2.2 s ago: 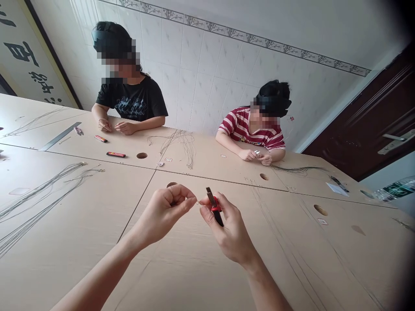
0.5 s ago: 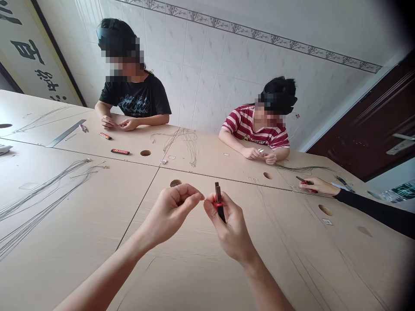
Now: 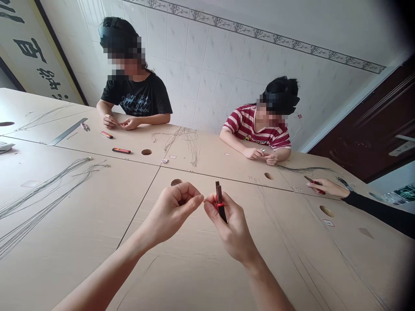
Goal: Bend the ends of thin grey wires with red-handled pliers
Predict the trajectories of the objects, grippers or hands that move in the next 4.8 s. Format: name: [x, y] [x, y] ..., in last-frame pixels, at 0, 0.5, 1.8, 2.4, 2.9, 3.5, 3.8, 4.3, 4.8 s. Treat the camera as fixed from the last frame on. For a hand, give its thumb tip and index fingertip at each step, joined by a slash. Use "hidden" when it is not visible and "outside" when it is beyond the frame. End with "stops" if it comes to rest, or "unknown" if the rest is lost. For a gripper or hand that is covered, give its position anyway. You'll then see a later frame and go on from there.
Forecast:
red-and-black pliers: [220, 202] [222, 201] [209, 205] [209, 205] [214, 203] stops
thin grey wire: [204, 200] [206, 199] [199, 190] [200, 193] [205, 197] [209, 204] [206, 202] [204, 203] [202, 203]
left hand: [201, 195]/[197, 206] [200, 193]/[202, 205] [196, 194]/[193, 205] [196, 200]/[194, 208] [200, 200]/[202, 203] [205, 201]/[187, 214] [203, 200]/[184, 215] stops
right hand: [206, 202]/[209, 210] [208, 201]/[213, 213] [206, 212]/[201, 209] [209, 212]/[203, 211] [211, 210]/[206, 210] [209, 209]/[212, 216] stops

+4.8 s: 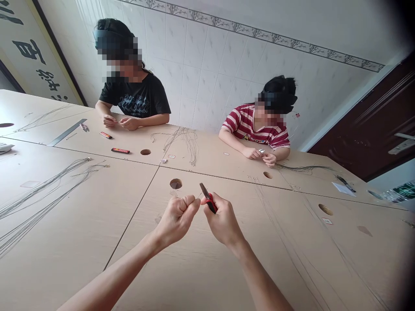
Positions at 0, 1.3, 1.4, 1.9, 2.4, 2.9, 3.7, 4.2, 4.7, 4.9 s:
red-and-black pliers: [209, 200] [218, 203] [217, 203] [217, 206] [222, 207] [221, 209] [218, 207] [212, 211] [219, 209] [220, 208]
left hand: [196, 201]/[180, 212] [196, 198]/[194, 210] [196, 198]/[196, 210] [192, 196]/[193, 206] [196, 206]/[195, 217] [199, 206]/[199, 201] [195, 201]/[196, 211] [196, 200]/[193, 211] [195, 199]/[196, 202] [197, 202]/[196, 207]
right hand: [205, 206]/[203, 208] [204, 202]/[205, 212] [203, 202]/[206, 213] [202, 204]/[206, 213] [207, 203]/[212, 212] [204, 205]/[208, 215] [201, 207]/[204, 217] [209, 209]/[205, 213] [206, 205]/[210, 213] [206, 205]/[212, 214]

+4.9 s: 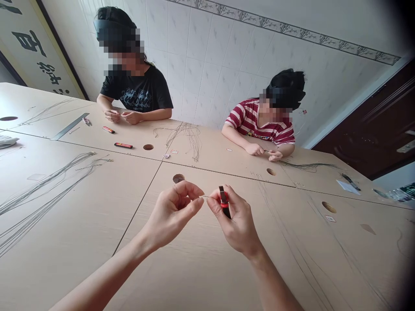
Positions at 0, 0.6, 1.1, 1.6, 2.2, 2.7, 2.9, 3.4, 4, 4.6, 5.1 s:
red-and-black pliers: [224, 203] [224, 202] [219, 207] [219, 207] [223, 205] [224, 206] [226, 208] [225, 209] [227, 203] [221, 204] [208, 216]
thin grey wire: [205, 196] [205, 198] [204, 200] [204, 199] [204, 200] [204, 201] [204, 201] [203, 202] [205, 200] [203, 201] [200, 205]
left hand: [201, 197]/[200, 202] [200, 200]/[198, 205] [200, 198]/[196, 209] [196, 195]/[195, 204] [199, 200]/[198, 208] [198, 204]/[197, 209] [197, 202]/[196, 209] [196, 200]/[195, 207] [199, 203]/[201, 199] [197, 200]/[195, 210] [199, 199]/[192, 211]
right hand: [210, 200]/[216, 209] [209, 199]/[214, 211] [210, 204]/[211, 211] [211, 204]/[210, 209] [209, 203]/[214, 210] [208, 202]/[213, 210] [211, 204]/[213, 210] [212, 206]/[211, 211] [209, 201]/[214, 211] [206, 202]/[212, 211] [212, 207]/[202, 211]

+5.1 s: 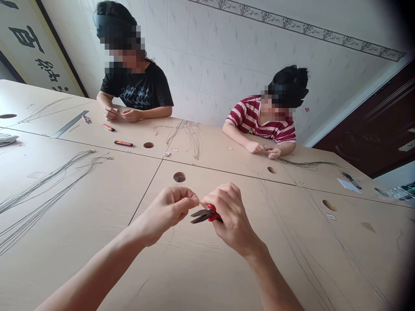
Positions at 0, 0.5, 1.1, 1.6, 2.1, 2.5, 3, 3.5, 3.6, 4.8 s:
red-and-black pliers: [208, 214] [218, 206] [221, 204] [222, 206] [225, 201] [224, 201] [223, 201] [216, 208] [215, 210] [219, 206]
left hand: [200, 198]/[192, 210] [198, 190]/[193, 200] [196, 199]/[196, 203] [197, 197]/[196, 206] [196, 201]/[197, 201] [198, 201]/[201, 204] [196, 201]/[198, 208] [196, 203]/[194, 210] [196, 203]/[194, 210] [194, 207]/[195, 214]
right hand: [213, 205]/[203, 210] [209, 202]/[211, 209] [208, 201]/[215, 210] [208, 201]/[214, 210] [210, 199]/[215, 209] [208, 199]/[213, 208] [207, 200]/[213, 209] [212, 206]/[208, 210] [214, 207]/[207, 210] [209, 204]/[214, 213]

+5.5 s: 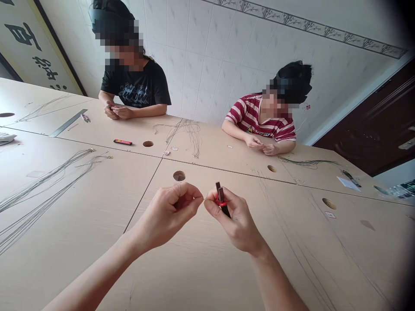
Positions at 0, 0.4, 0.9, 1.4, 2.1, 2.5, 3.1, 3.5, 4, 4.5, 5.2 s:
red-and-black pliers: [222, 202] [215, 209] [222, 207] [225, 202] [219, 206] [218, 207] [227, 201] [225, 200] [216, 217] [213, 225] [216, 211]
right hand: [207, 202]/[213, 212] [213, 207]/[209, 211] [212, 203]/[214, 209] [210, 200]/[216, 209] [208, 203]/[210, 208] [208, 203]/[211, 211] [209, 198]/[216, 210] [208, 198]/[214, 209] [219, 201]/[208, 207] [218, 203]/[204, 206] [210, 203]/[205, 205]

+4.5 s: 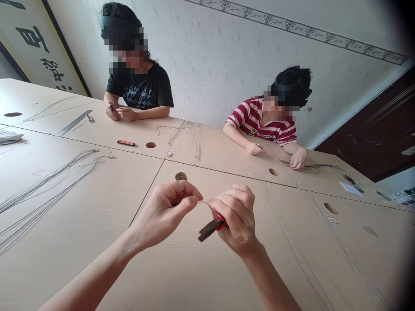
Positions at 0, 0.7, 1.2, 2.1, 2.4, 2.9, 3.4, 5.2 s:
red-and-black pliers: [215, 225] [218, 212] [223, 211] [225, 207] [227, 207] [234, 207] [218, 212] [239, 198]
right hand: [220, 204]/[206, 207] [212, 204]/[207, 206] [213, 206]/[210, 209] [210, 200]/[212, 207] [213, 200]/[214, 207] [217, 199]/[217, 203] [213, 202]/[208, 207] [233, 186]/[229, 190]

